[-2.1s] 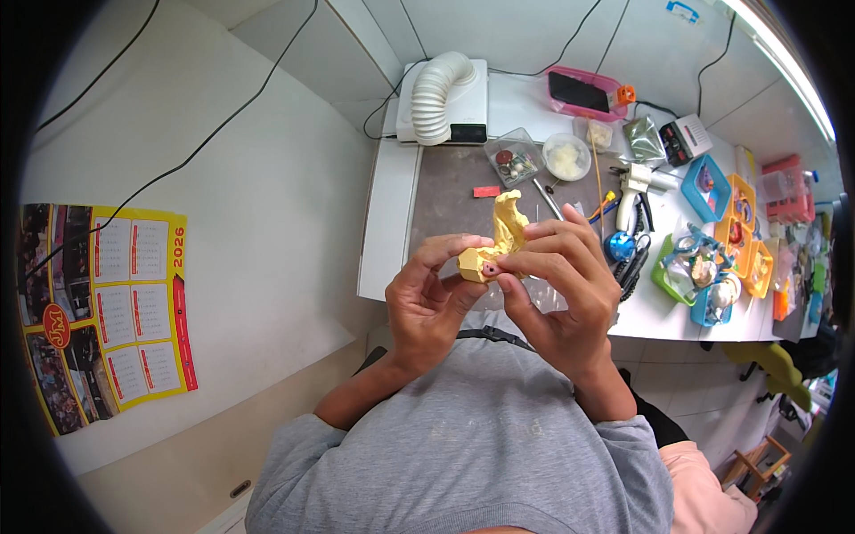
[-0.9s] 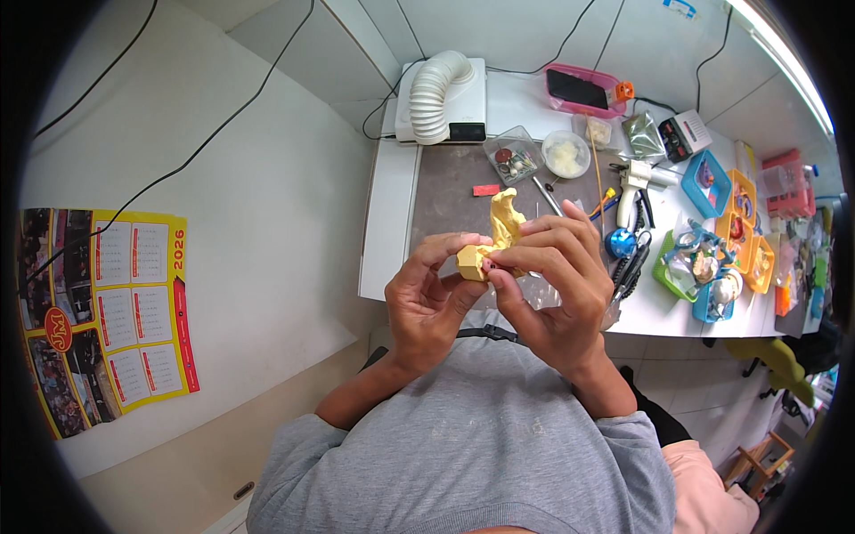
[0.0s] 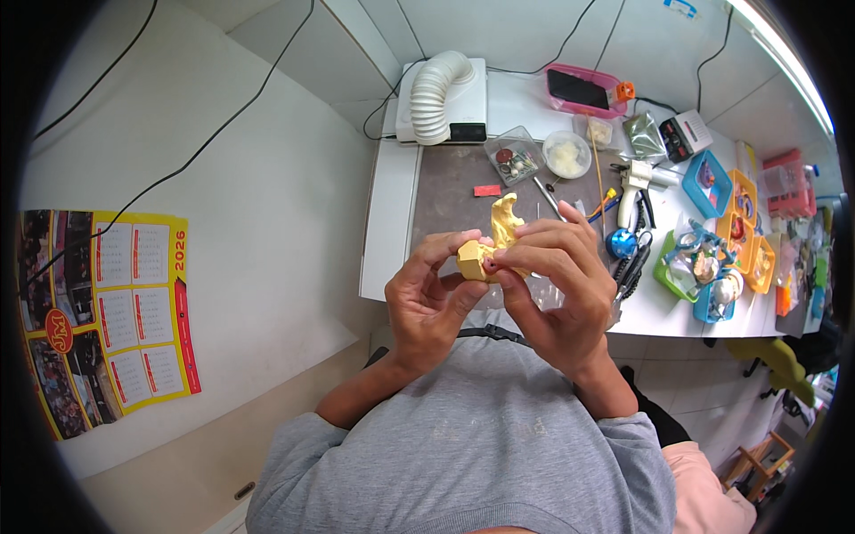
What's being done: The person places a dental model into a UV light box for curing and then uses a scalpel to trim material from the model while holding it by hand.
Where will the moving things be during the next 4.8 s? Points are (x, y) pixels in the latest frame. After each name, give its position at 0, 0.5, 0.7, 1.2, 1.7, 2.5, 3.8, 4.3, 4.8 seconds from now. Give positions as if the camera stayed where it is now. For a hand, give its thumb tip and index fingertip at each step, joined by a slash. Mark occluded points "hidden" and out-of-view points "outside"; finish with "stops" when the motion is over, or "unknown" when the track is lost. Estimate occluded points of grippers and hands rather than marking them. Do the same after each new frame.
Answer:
yellow dental model: (498, 239) (494, 236) (497, 238) (500, 240) (499, 240) (499, 240) (463, 248) (443, 283) (453, 282)
small pink gum piece: (490, 264) (490, 267) (495, 266) (495, 272) (494, 274) (493, 273) (537, 251) (524, 263) (505, 277)
right hand: (500, 274)/(499, 257) (494, 276)/(498, 256) (499, 274)/(506, 251) (499, 280)/(505, 263) (498, 282)/(502, 264) (494, 281)/(499, 262) (549, 260)/(532, 248) (544, 260)/(514, 260) (519, 277)/(502, 270)

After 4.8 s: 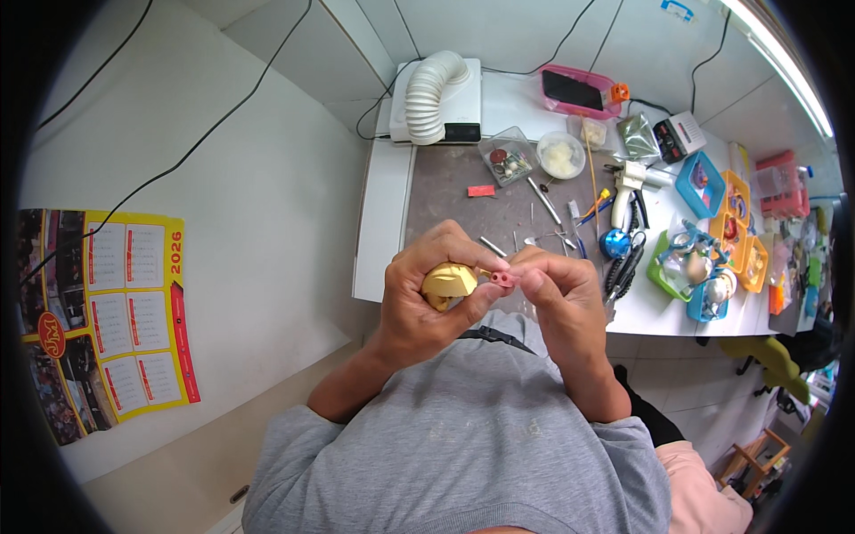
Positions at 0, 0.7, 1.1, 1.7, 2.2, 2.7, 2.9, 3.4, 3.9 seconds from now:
yellow dental model: (449, 283) (444, 253) (419, 250) (412, 252) (407, 254) (388, 227) (414, 227) (481, 259) (485, 261)
small pink gum piece: (504, 279) (531, 227) hidden hidden hidden hidden hidden hidden hidden
left hand: (501, 290)/(501, 270) (471, 269)/(466, 226) (420, 264)/(424, 243) (406, 268)/(405, 259) (405, 269)/(403, 263) (347, 202)/(369, 191) (393, 195)/(419, 200) (416, 234)/(414, 222) (402, 250)/(386, 224)
right hand: (517, 279)/(501, 272) (534, 240)/(545, 226) unknown

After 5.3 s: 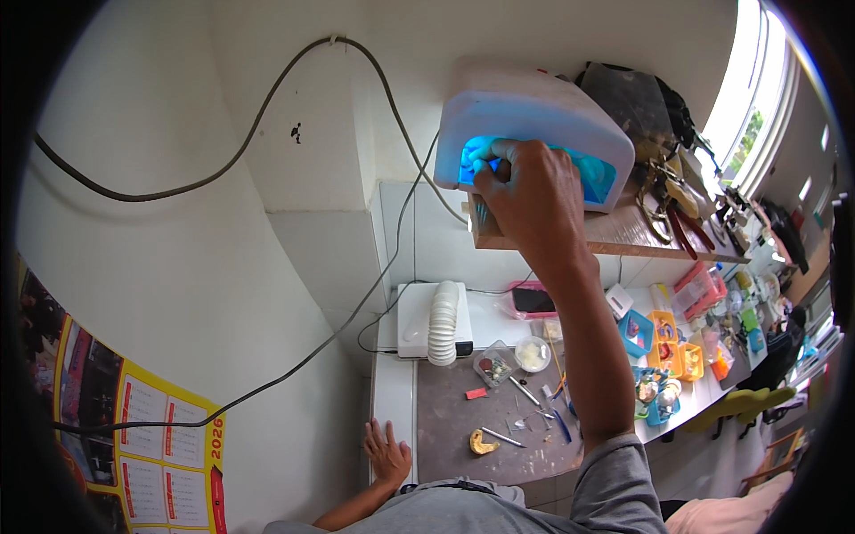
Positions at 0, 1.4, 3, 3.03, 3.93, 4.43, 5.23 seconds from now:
right hand: (483, 173)/(492, 166) (481, 175)/(488, 167) (503, 180)/(485, 163) (503, 181)/(484, 163) (494, 169)/(498, 150) (507, 168)/(516, 166) (481, 166)/(496, 167)

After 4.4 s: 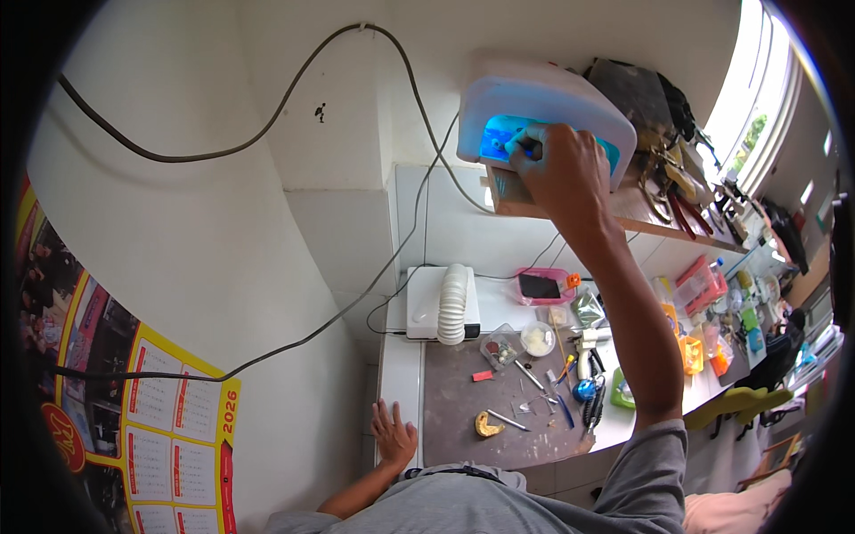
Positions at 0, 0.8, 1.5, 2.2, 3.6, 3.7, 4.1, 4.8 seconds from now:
right hand: (520, 149)/(529, 148) (496, 147)/(510, 148) (498, 150)/(507, 141) (498, 153)/(508, 147) (528, 316)/(538, 302) (503, 362)/(510, 355) (447, 407)/(420, 411) (535, 533)/(543, 524)

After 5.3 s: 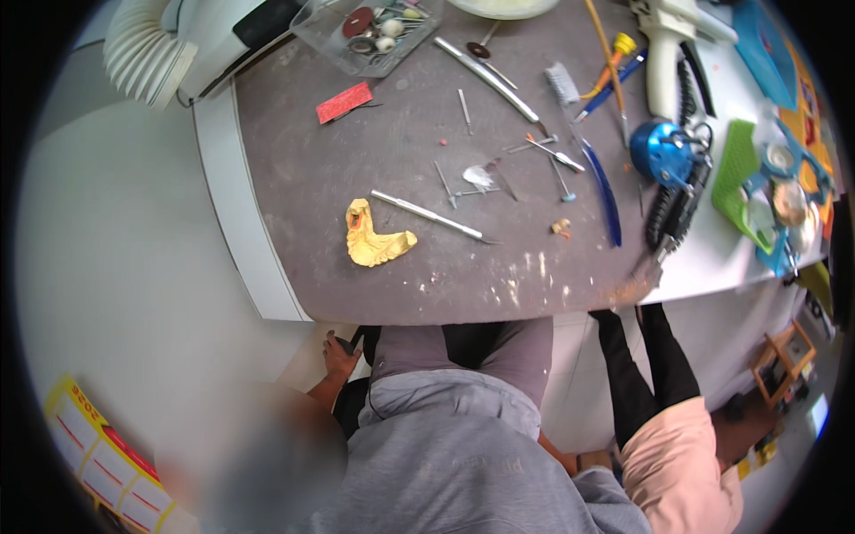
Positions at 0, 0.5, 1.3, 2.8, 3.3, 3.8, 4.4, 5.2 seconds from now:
blue toothbrush: (590, 158) (590, 158) (590, 158) (590, 158) (590, 158) (599, 170) (460, 296) (438, 266)
small cream tooth piece: (560, 227) (560, 227) (560, 227) (561, 232) hidden hidden (584, 143) (584, 143)
left hand: (360, 351)/(330, 330) (356, 338)/(329, 322) (346, 327)/(323, 309) (363, 240)/(375, 180) (353, 239)/(386, 203) (398, 264)/(387, 208) (393, 250)/(391, 210) (395, 250)/(389, 216)
right hand: (556, 366)/(564, 361) (547, 374)/(548, 378) (563, 333)/(562, 342) (579, 236)/(568, 220) (627, 146)/(634, 143) (642, 205)/(646, 178) (508, 309)/(475, 289) (496, 299)/(468, 274)

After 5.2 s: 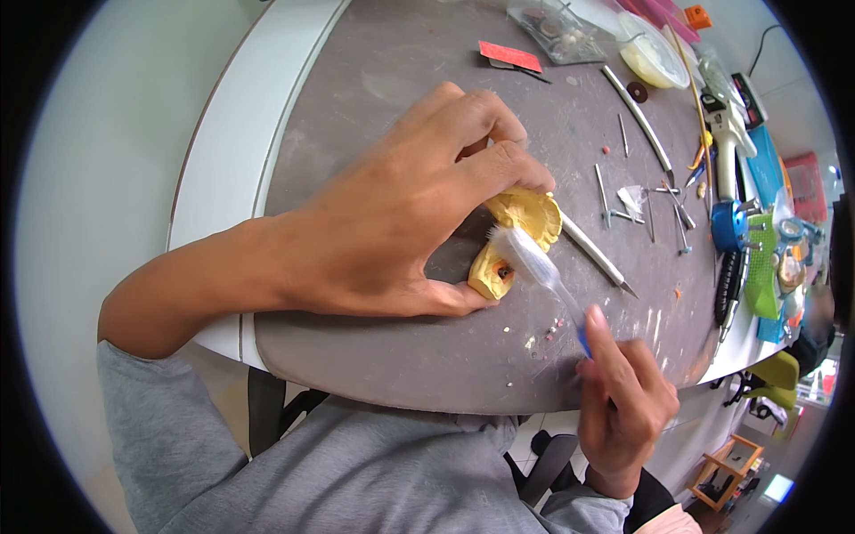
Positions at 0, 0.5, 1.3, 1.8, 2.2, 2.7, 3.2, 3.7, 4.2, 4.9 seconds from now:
yellow dental model: (521, 227) (514, 234) (529, 246) (524, 247) (531, 269) (525, 278) (530, 291) (537, 266) (523, 256) (519, 254)
silver scalpel: (594, 254) (594, 254) (584, 248) (615, 413) (562, 415) (567, 403) (562, 401) (560, 402) (591, 417) (627, 407)
blue toothbrush: (566, 302) (542, 324) (678, 237) stops
left hand: (477, 279)/(551, 191) (469, 283)/(546, 195) (480, 285)/(561, 209) (487, 289)/(562, 210) (498, 283)/(566, 227) (505, 317)/(562, 233) (499, 290)/(564, 243) (502, 287)/(566, 259) (490, 313)/(556, 214) (477, 322)/(553, 205)
right hand: (592, 373)/(592, 323) (580, 376)/(563, 335) (604, 283)/(604, 243) (577, 373)/(617, 367) (511, 386)/(552, 380) (514, 392)/(562, 382) (510, 396)/(554, 386) (510, 398)/(550, 387) (543, 398)/(587, 389) (603, 378)/(628, 376)

